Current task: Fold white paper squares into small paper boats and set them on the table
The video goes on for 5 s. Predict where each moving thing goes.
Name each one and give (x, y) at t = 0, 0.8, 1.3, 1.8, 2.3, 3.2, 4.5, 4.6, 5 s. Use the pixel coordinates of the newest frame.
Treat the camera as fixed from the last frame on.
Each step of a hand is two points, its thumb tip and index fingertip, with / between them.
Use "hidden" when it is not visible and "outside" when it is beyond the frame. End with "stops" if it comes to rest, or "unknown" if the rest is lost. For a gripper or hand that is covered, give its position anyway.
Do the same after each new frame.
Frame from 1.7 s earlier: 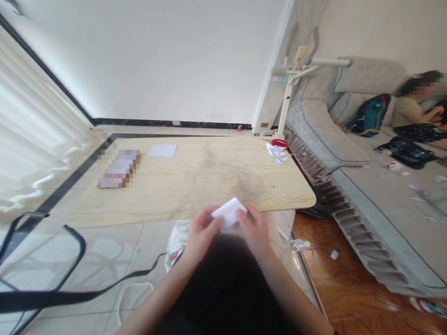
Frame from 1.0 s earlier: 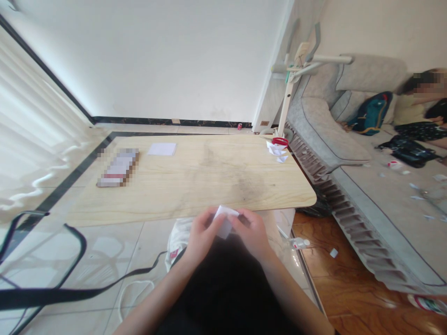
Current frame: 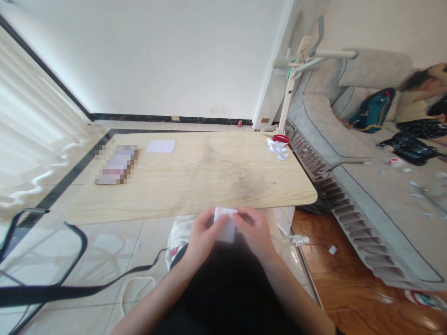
white folded paper: (226, 224) (226, 225) (226, 226) (226, 227) (227, 229) (228, 235) stops
left hand: (227, 214)/(229, 215) (229, 215)/(228, 217) (228, 215)/(228, 217) (228, 216)/(228, 219) (224, 212)/(223, 220) (218, 214)/(214, 231) (226, 219)/(223, 231) (226, 219)/(224, 230) (225, 221)/(227, 227)
right hand: (231, 214)/(230, 217) (232, 214)/(230, 217) (232, 213)/(229, 219) (233, 214)/(233, 223) (234, 215)/(235, 225) (233, 216)/(235, 227) (235, 218)/(238, 228) (233, 219)/(236, 229) (233, 221)/(234, 228)

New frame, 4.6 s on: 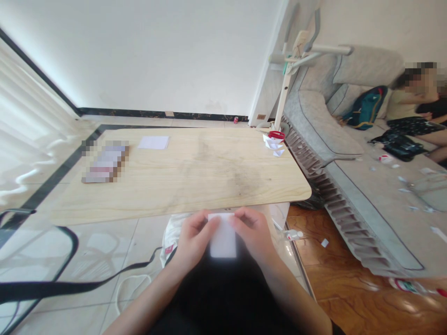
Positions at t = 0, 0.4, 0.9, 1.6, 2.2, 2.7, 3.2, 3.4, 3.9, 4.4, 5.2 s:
white folded paper: (223, 235) (222, 235) (221, 233) (214, 212) (211, 210) (212, 210) (211, 210) (211, 210) (223, 217) (219, 224) (219, 225)
left hand: (220, 217)/(218, 228) (219, 218)/(221, 225) (217, 216)/(218, 225) (218, 210)/(220, 215) (214, 205)/(218, 218) (218, 207)/(220, 219) (219, 210)/(221, 220) (218, 210)/(220, 220) (208, 205)/(212, 229) (218, 212)/(217, 218) (222, 211)/(222, 216)
right hand: (228, 217)/(231, 226) (227, 219)/(229, 225) (227, 215)/(229, 224) (229, 213)/(226, 211) (220, 222)/(217, 213) (220, 222)/(220, 214) (222, 221)/(219, 215) (222, 224)/(220, 213) (230, 216)/(228, 218) (224, 216)/(222, 215) (223, 214)/(221, 219)

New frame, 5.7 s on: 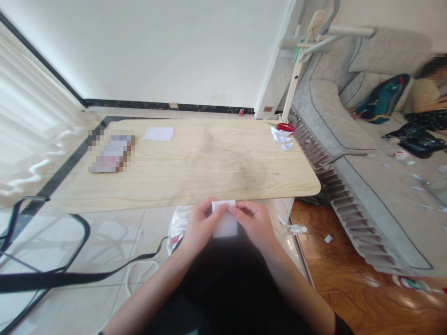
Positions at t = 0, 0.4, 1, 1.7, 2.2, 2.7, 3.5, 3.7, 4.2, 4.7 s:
white folded paper: (225, 219) (223, 218) (227, 216) (229, 212) (229, 211) (228, 211) (227, 215) (229, 212) (236, 203) (238, 203)
left hand: (228, 204)/(228, 209) (227, 203)/(228, 210) (229, 207)/(232, 210) (232, 213)/(233, 222) (232, 213)/(234, 222) (233, 213)/(233, 221) (224, 202)/(226, 206) (226, 205)/(227, 212) (228, 212)/(224, 228) (232, 213)/(228, 225)
right hand: (229, 208)/(226, 211) (228, 209)/(229, 216) (232, 206)/(233, 214) (234, 204)/(237, 217) (234, 203)/(237, 216) (235, 203)/(238, 217) (234, 207)/(239, 220) (236, 205)/(239, 218) (244, 199)/(245, 212) (246, 199)/(248, 211)

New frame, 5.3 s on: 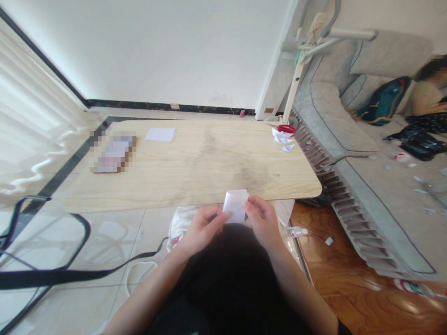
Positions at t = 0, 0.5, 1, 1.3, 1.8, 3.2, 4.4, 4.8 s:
white folded paper: (235, 206) (230, 198) (231, 199) (231, 199) (231, 199) (227, 203) (223, 209) (223, 209)
left hand: (229, 213)/(221, 231) (225, 206)/(222, 220) (227, 208)/(225, 221) (227, 208)/(225, 221) (228, 209)/(225, 221) (225, 211)/(226, 227) (219, 206)/(214, 221) (215, 201)/(209, 220)
right hand: (243, 202)/(240, 208) (231, 210)/(230, 222) (232, 207)/(231, 223) (232, 206)/(231, 224) (233, 207)/(232, 225) (230, 210)/(231, 231) (226, 215)/(231, 236) (225, 216)/(231, 236)

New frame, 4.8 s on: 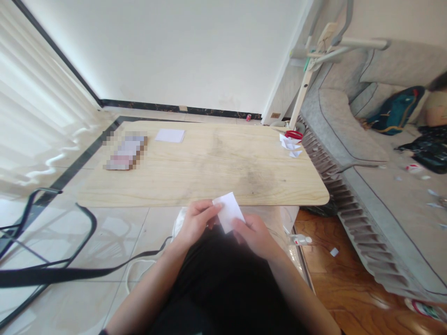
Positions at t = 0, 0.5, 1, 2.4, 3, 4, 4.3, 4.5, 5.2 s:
white folded paper: (229, 211) (233, 212) (230, 210) (248, 216) (236, 227) (240, 216) (236, 222) (236, 223) (235, 212)
left hand: (222, 203)/(216, 222) (200, 189)/(205, 200) (218, 200)/(214, 211) (234, 213)/(235, 221) (231, 217)/(232, 224) (232, 208)/(233, 209) (231, 207)/(231, 212) (231, 208)/(233, 211) (230, 207)/(232, 207)
right hand: (231, 218)/(237, 239) (235, 217)/(241, 240) (233, 216)/(237, 238) (238, 211)/(237, 212) (235, 218)/(233, 221) (246, 208)/(248, 208) (241, 214)/(244, 215) (242, 213)/(244, 215) (243, 210)/(243, 210)

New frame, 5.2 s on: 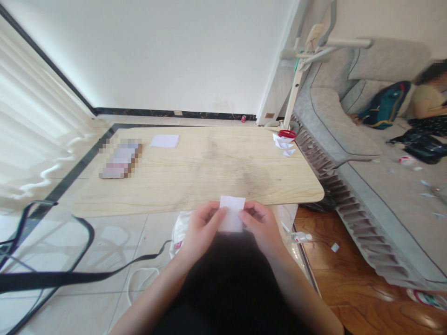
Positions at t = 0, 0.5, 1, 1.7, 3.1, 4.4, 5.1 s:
left hand: (226, 209)/(228, 209) (225, 208)/(228, 207) (225, 208)/(228, 206) (227, 211)/(230, 210) (233, 214)/(235, 214) stops

